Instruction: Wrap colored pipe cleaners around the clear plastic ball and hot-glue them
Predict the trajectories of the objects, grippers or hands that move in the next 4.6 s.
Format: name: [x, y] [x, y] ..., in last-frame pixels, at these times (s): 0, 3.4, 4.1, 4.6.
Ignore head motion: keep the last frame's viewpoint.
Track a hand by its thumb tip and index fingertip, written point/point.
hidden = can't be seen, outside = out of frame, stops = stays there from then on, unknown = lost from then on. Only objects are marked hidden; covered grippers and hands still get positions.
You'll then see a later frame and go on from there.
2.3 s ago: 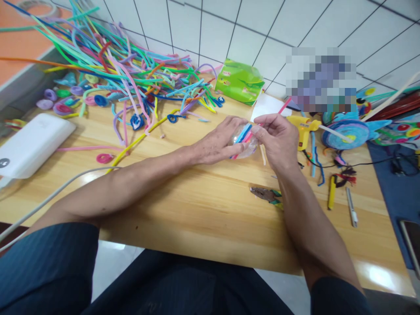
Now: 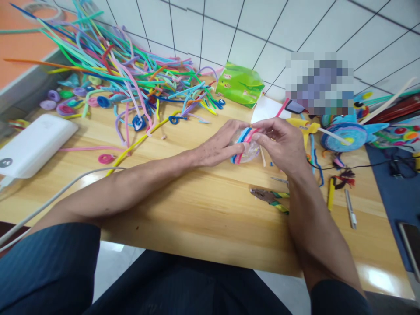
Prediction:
clear plastic ball with blue stripes: [245, 144] [237, 129] [242, 140] [243, 145]
hot pink pipe cleaner: [251, 134] [246, 107] [254, 124] [260, 126]
left hand: [247, 147]/[253, 129] [246, 148]/[237, 115] [244, 151]/[243, 127] [242, 166]/[256, 133]
right hand: [247, 134]/[251, 129] [247, 136]/[248, 135] [249, 141]/[251, 129] [253, 143]/[256, 132]

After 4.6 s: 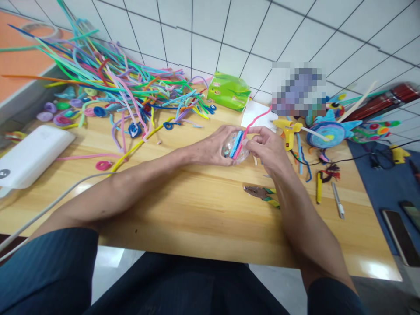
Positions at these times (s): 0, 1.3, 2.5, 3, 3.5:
yellow hot glue gun: [289, 129] [288, 127] hidden hidden [270, 149]
left hand: [234, 165]/[245, 134] [240, 159]/[242, 134] [234, 148]/[239, 128] stops
right hand: [242, 144]/[245, 133] [279, 139]/[285, 134] unknown

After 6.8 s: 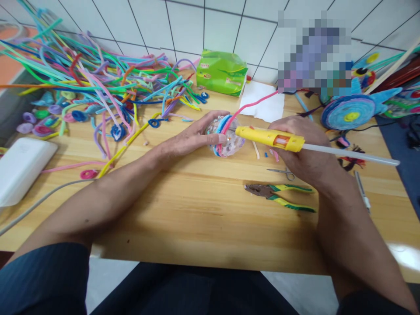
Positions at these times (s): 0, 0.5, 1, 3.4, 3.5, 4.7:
hot pink pipe cleaner: [241, 108] [241, 107] [241, 109] [247, 110] [247, 112] [253, 118]
yellow hot glue gun: [273, 138] [274, 135] [274, 136] [300, 112] stops
left hand: [227, 140]/[235, 115] [226, 141]/[234, 116] [226, 141]/[235, 116] [232, 146]/[234, 117] [232, 147]/[235, 117] [232, 151]/[240, 122]
right hand: [271, 141]/[270, 143] [267, 137]/[273, 144] [264, 138]/[271, 145] [291, 137]/[297, 133] [281, 137]/[283, 131] [232, 129]/[242, 129]

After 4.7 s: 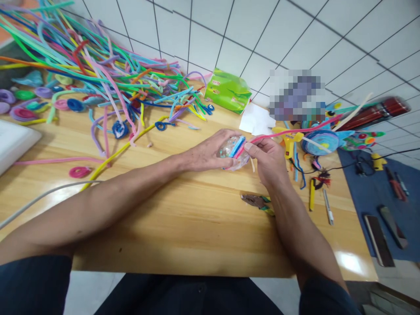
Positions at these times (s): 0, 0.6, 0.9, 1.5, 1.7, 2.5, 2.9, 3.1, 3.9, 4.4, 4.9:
left hand: [237, 164]/[245, 138] [238, 167]/[245, 141] [238, 159]/[242, 140] [236, 168]/[242, 139] [235, 168]/[242, 140] [227, 173]/[244, 139] [230, 173]/[245, 141] [232, 172]/[245, 141] [238, 167]/[243, 138] [238, 163]/[240, 139] [241, 164]/[241, 141]

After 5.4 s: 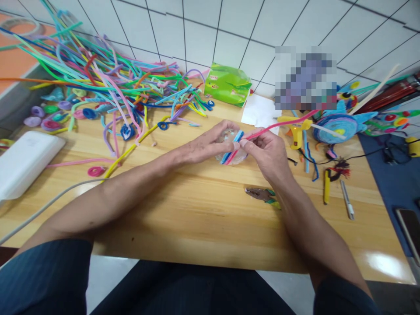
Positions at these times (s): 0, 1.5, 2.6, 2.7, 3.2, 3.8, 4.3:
left hand: [238, 147]/[239, 134] [239, 157]/[243, 132] [239, 153]/[242, 133] [238, 154]/[242, 132] [237, 157]/[243, 134] [241, 153]/[242, 130] [240, 158]/[243, 130]

